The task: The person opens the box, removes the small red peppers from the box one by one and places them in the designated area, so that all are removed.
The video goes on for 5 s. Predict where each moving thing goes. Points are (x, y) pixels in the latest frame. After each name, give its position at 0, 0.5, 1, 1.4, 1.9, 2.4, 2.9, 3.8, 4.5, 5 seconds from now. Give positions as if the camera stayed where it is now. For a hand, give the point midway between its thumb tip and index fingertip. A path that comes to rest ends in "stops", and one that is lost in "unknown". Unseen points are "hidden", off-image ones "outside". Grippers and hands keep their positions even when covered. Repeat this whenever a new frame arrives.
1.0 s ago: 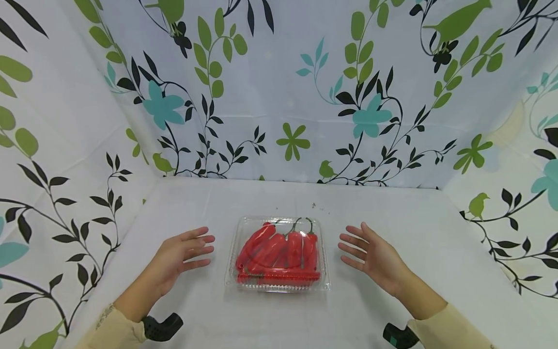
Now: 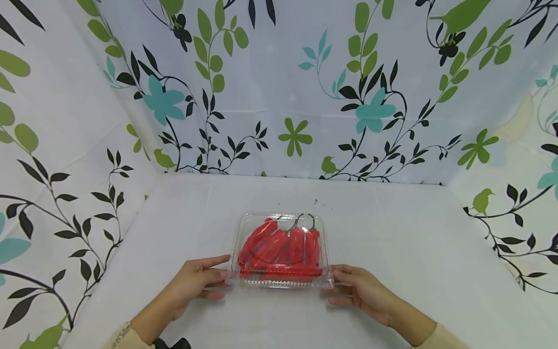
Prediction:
left hand: (224, 266) (223, 266) (225, 268) (225, 269) (224, 270) (225, 271) (225, 272) (225, 272) (230, 274) (231, 275)
right hand: (324, 270) (322, 273) (324, 274) (325, 275) (325, 281) (323, 284) (323, 285) (323, 286) (319, 288) (324, 285)

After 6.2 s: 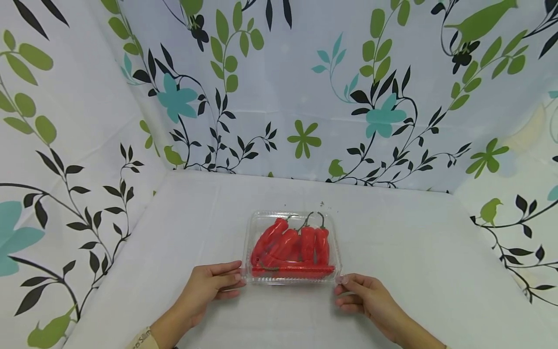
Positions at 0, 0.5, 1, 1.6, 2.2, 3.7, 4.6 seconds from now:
left hand: (237, 268) (238, 268) (238, 266) (236, 267) (238, 267) (233, 255) (234, 198)
right hand: (333, 281) (332, 282) (332, 281) (331, 282) (329, 281) (332, 269) (337, 232)

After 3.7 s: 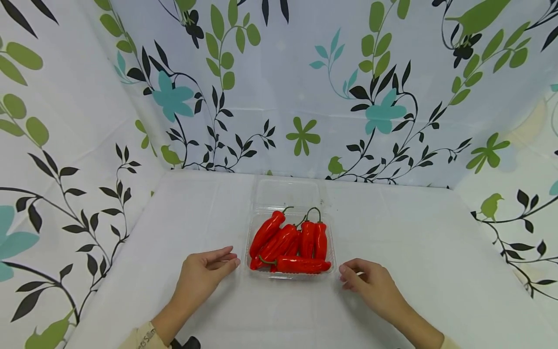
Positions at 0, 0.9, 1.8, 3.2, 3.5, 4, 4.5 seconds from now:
left hand: (233, 255) (232, 198) (241, 225) (240, 251) stops
right hand: (333, 268) (337, 231) (333, 224) (302, 240) (297, 245) (291, 253) (287, 257)

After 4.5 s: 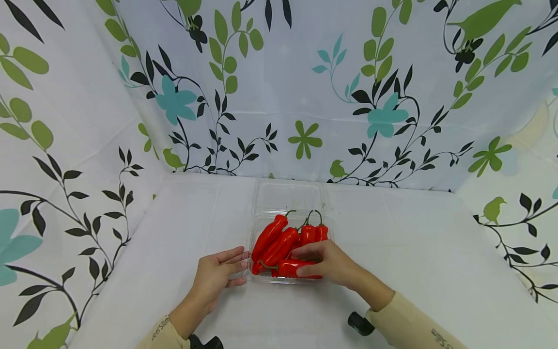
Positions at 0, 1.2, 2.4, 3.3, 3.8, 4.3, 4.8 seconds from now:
small red pepper: (300, 269) (300, 267) (371, 206) (394, 225) (392, 232) (387, 234) (387, 235)
right hand: (290, 260) (289, 261) (369, 194) (390, 210) (388, 219) (384, 222) (382, 223)

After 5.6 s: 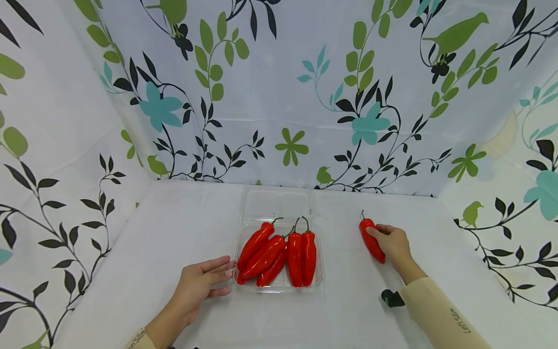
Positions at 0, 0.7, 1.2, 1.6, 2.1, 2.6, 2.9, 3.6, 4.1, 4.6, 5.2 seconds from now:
right hand: (369, 228) (354, 203) (326, 211) (312, 222) (295, 237) (282, 248) (278, 248) (265, 246) (254, 254) (253, 255) (257, 252)

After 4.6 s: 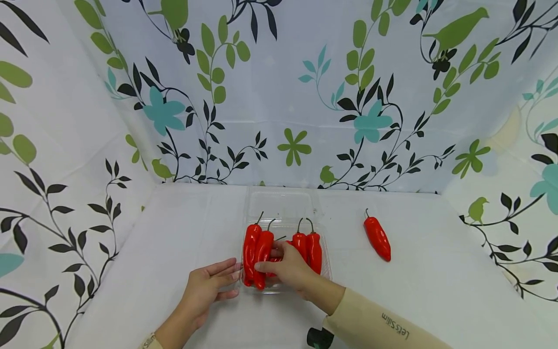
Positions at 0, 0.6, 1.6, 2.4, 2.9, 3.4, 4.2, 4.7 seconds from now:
small red pepper: (262, 259) (265, 257) (289, 239) (371, 194) (389, 209) (400, 230) (398, 236) (397, 237)
right hand: (258, 255) (262, 252) (288, 232) (367, 189) (386, 202) (396, 225) (392, 233) (391, 234)

